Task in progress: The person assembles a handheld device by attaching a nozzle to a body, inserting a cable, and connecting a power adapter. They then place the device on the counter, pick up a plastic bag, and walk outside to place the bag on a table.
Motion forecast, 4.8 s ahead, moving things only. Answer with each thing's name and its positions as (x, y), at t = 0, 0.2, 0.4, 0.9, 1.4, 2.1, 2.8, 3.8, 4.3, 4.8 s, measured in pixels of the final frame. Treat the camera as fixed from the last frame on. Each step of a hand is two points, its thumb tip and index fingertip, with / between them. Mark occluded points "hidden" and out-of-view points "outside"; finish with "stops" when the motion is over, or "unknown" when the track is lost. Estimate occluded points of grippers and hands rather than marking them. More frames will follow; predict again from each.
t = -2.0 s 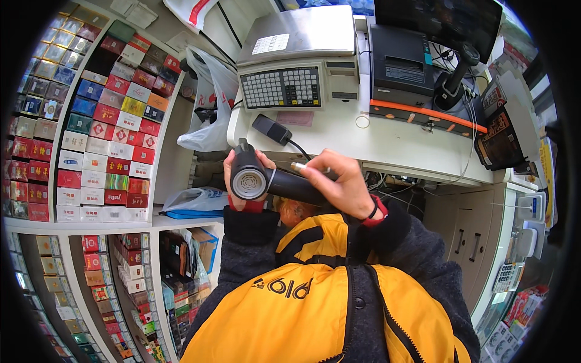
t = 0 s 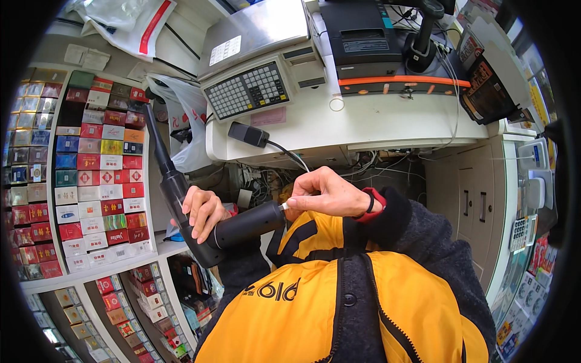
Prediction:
black handheld vacuum with nozzle: (200, 231) (200, 232) (199, 231) (197, 233) (200, 229) (230, 182) (256, 136) (310, 107) (316, 106) (321, 105)
white charging cable: (287, 206) (288, 206) (291, 205) (289, 204) (289, 210) hidden hidden (321, 218) stops
left hand: (175, 222)/(184, 211) (174, 222)/(186, 209) (175, 218)/(188, 205) (173, 221)/(186, 205) (178, 217)/(191, 203) (194, 161)/(224, 150) (215, 116)/(242, 111) (268, 108)/(288, 106) (258, 118)/(284, 108) (258, 118)/(288, 109)
right hand: (291, 205)/(300, 208) (291, 205)/(300, 209) (294, 203)/(302, 208) (294, 201)/(302, 208) (292, 210)/(302, 211) (308, 185)/(300, 163) (300, 186)/(306, 162) (343, 122)/(315, 136) (352, 122)/(317, 136) (359, 122)/(325, 132)

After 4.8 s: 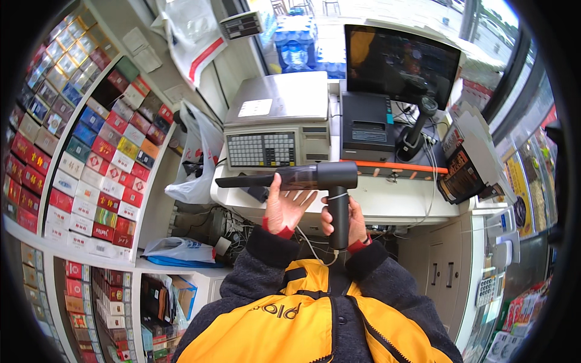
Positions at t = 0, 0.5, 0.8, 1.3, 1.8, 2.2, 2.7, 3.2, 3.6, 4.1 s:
black handheld vacuum with nozzle: (325, 177) (325, 177) (327, 176) (328, 178) (327, 180) (328, 180) (329, 182) (342, 190) (352, 191) (352, 191)
left hand: (275, 175)/(297, 174) (280, 175)/(297, 174) (282, 175)/(298, 173) (284, 175)/(300, 174) (283, 177)/(298, 177) (284, 177)/(300, 177) (287, 179)/(302, 179) (313, 181)/(324, 186) (328, 180)/(335, 186) (328, 182)/(338, 193)
right hand: (351, 195)/(323, 199) (352, 194)/(327, 199) (353, 194)/(328, 199) (354, 196)/(328, 201) (352, 197)/(328, 201) (354, 198)/(330, 204) (353, 199)/(329, 204) (347, 212)/(347, 207) (354, 208)/(359, 209) (356, 206)/(367, 207)

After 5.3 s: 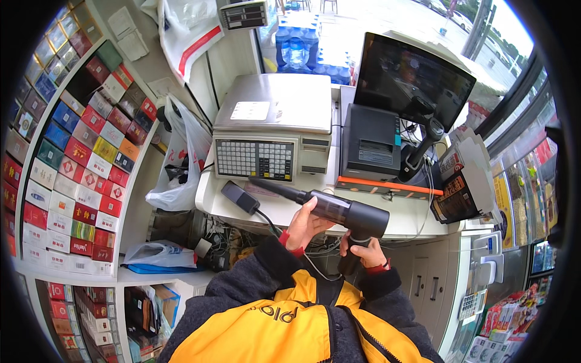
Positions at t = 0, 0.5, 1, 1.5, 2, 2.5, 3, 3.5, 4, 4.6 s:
black handheld vacuum with nozzle: (345, 213) (333, 204) (317, 203) (300, 208) (276, 215) (275, 208) (273, 208) (280, 211) stops
dark gray power bank with strap: (241, 197) (239, 196) (245, 201) (245, 248) (231, 273) (237, 275) (249, 256) (324, 250) (384, 269) (377, 282)
left hand: (313, 197)/(332, 202) (244, 216)/(250, 195) (251, 197)/(254, 194) (253, 249)/(249, 237) (216, 266)/(237, 257) (219, 268)/(241, 263) (225, 234)/(258, 242) (315, 210)/(338, 237) (371, 234)/(388, 257) (358, 255)/(373, 274)
right hand: (350, 249)/(349, 235) (344, 247)/(340, 234) (332, 242)/(328, 229) (321, 233)/(315, 214) (301, 219)/(290, 209) (297, 208)/(285, 201) (294, 208)/(285, 197) (387, 273)/(391, 268) (408, 302)/(408, 300) (392, 276)/(390, 274)

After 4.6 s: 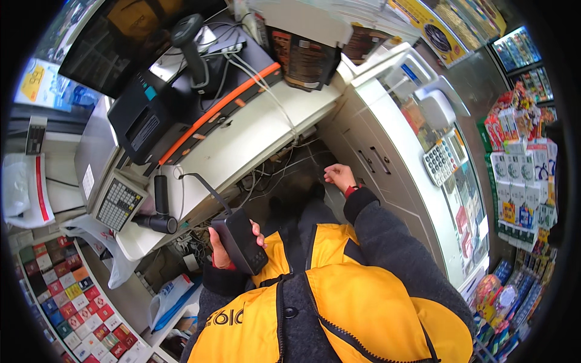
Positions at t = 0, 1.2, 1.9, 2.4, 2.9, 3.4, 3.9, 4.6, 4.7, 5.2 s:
dark gray power bank with strap: (241, 241) (250, 277) (259, 247) (242, 267) (274, 254) (254, 250) (244, 254) (253, 271) (253, 271) (257, 265)
long white charging cable: (290, 121) (290, 121) (294, 187) (323, 184) (256, 162) (293, 109) (327, 124) (238, 278) (239, 279) (244, 227)
left hand: (204, 228)/(249, 223) (230, 278)/(257, 267) (229, 247)/(257, 227) (226, 282)/(251, 248) (275, 271)/(291, 241) (263, 264)/(265, 239) (256, 276)/(253, 245) (259, 294)/(265, 256) (259, 292)/(266, 257) (262, 277)/(274, 251)
right hand: (328, 172)/(324, 171) (291, 145)/(291, 145) (306, 193)/(315, 205) (314, 191)/(326, 183) (228, 115)/(219, 137) outside (443, 2)/outside (257, 266)/(244, 263) (258, 267)/(247, 264) (252, 228)/(247, 225)

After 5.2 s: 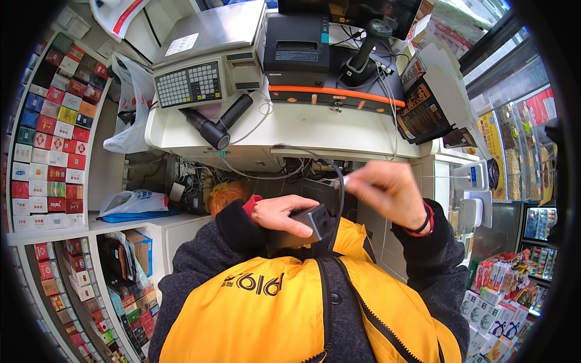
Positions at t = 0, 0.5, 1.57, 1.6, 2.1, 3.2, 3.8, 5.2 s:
dark gray power bank with strap: (305, 226) (292, 214) (298, 229) (298, 229) (308, 236) (305, 225) (293, 223) (319, 163)
long white charging cable: (340, 183) (344, 204) (321, 227) (321, 228) (327, 238) (326, 229) (324, 193) (345, 234)
left hand: (310, 236)/(323, 224) (306, 220)/(306, 204) (306, 248)/(313, 220) (306, 248)/(313, 220) (314, 259)/(315, 233) (313, 248)/(304, 214) (305, 190)/(327, 226) (294, 148)/(333, 132)
right hand: (353, 187)/(353, 181) (352, 209)/(359, 206) (342, 234)/(334, 223) (341, 234)/(334, 223) (348, 246)/(352, 241) (335, 232)/(334, 216) (332, 198)/(326, 191) (350, 170)/(310, 186)

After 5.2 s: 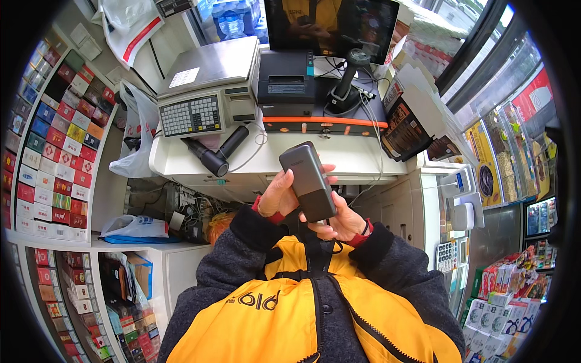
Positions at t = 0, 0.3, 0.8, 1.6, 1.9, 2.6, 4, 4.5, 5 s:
dark gray power bank with strap: (308, 181) (301, 180) (277, 184) (277, 189) (277, 186) (241, 179) (249, 178) stops
long white charging cable: (338, 247) (363, 193) (310, 209) (306, 208) (310, 211) (329, 187) (288, 193) (290, 191) (298, 196)
left hand: (284, 167)/(319, 154) (272, 166)/(296, 154) (230, 166)/(276, 145) (270, 161)/(275, 166) (266, 163)/(273, 161) (207, 164)/(235, 153) (217, 157)/(237, 155) (222, 156)/(246, 155) (220, 158)/(238, 151)
right hand: (337, 186)/(302, 203) (306, 203)/(317, 185) (313, 208)/(306, 200) (306, 211)/(312, 210) (310, 214)/(316, 215) (332, 195)/(337, 183) (291, 197)/(296, 199) (294, 195)/(298, 197) (300, 199)/(305, 199)

